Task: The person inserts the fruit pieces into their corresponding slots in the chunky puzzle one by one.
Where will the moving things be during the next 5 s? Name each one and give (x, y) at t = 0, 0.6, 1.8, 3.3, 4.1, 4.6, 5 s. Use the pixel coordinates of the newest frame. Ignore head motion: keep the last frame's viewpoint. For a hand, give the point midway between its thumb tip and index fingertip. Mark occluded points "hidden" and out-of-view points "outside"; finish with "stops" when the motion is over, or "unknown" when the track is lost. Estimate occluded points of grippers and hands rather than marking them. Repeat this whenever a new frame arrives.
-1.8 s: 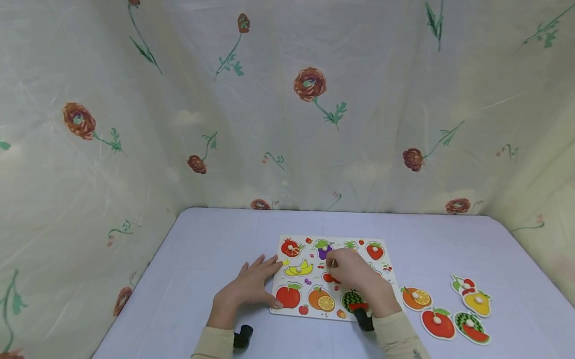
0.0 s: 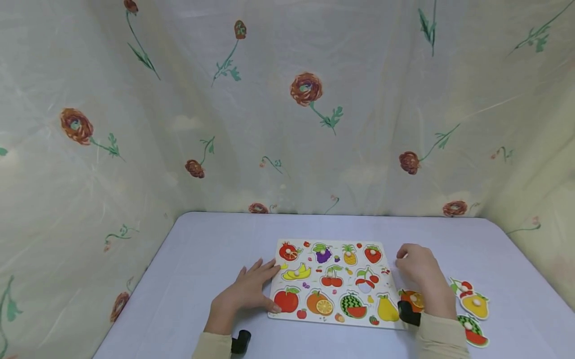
lychee puzzle piece: (462, 289) (462, 289) hidden hidden (439, 275) (427, 274) (413, 272)
right hand: (402, 255) (420, 257) (446, 265) unknown

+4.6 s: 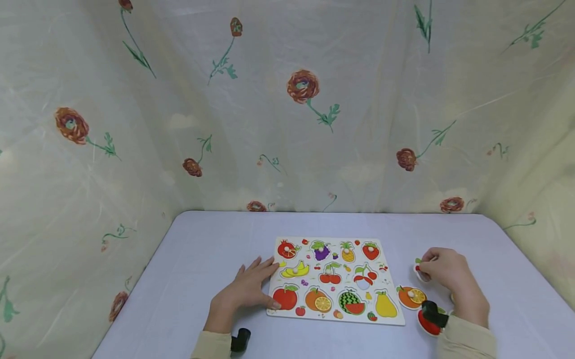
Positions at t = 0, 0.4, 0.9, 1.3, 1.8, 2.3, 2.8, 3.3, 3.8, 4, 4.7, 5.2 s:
lychee puzzle piece: (424, 270) (411, 268) (399, 269) (392, 272) (384, 273) (378, 274) (371, 275) (366, 276) stops
right hand: (422, 261) (412, 259) (401, 259) (395, 260) (388, 261) (382, 262) (375, 264) (372, 265) stops

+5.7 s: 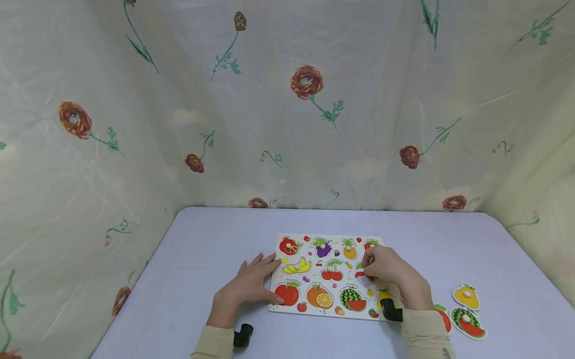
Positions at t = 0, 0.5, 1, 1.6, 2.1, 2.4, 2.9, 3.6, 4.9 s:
red apple puzzle piece: (443, 319) (443, 319) (443, 319) (443, 319) (443, 319) (443, 319) (443, 319) (436, 319) (411, 307)
right hand: (371, 265) (383, 263) (397, 267) (409, 274) (410, 277) (415, 284) (416, 292) (429, 303) (408, 291)

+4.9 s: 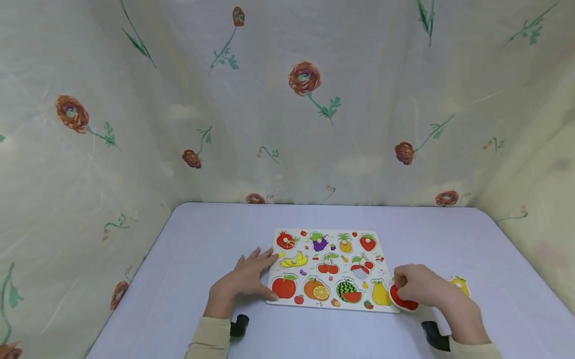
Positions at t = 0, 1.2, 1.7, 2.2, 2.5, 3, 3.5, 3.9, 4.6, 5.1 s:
red apple puzzle piece: (404, 296) (372, 292) (357, 291) (338, 292) (330, 292) (318, 291) (307, 292) (299, 290) (291, 290) (285, 287)
right hand: (401, 283) (374, 283) (361, 282) (341, 284) (335, 283) (324, 283) (312, 284) (305, 283) (296, 279) (291, 276)

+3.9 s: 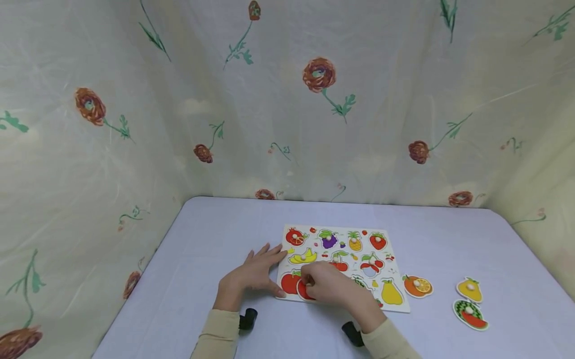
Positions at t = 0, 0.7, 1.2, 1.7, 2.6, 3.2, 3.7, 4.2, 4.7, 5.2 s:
red apple puzzle piece: (308, 287) (301, 286) (295, 283) stops
right hand: (314, 280) (306, 276) (301, 273) (297, 274) (300, 275) (317, 263) (337, 255) (359, 254) (372, 252) (389, 254)

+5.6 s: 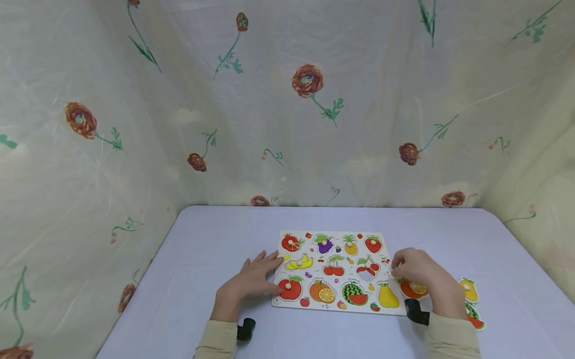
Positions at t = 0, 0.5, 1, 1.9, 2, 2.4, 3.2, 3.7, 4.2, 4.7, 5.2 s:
orange fruit puzzle piece: (413, 289) (413, 289) (415, 289) (412, 284) (410, 283) (401, 283) (381, 283) (367, 286) (353, 288) (338, 288) (330, 289)
right hand: (395, 265) (402, 269) (412, 277) (412, 272) (410, 272) (400, 272) (383, 273) (370, 275) (356, 278) (342, 279) (336, 279)

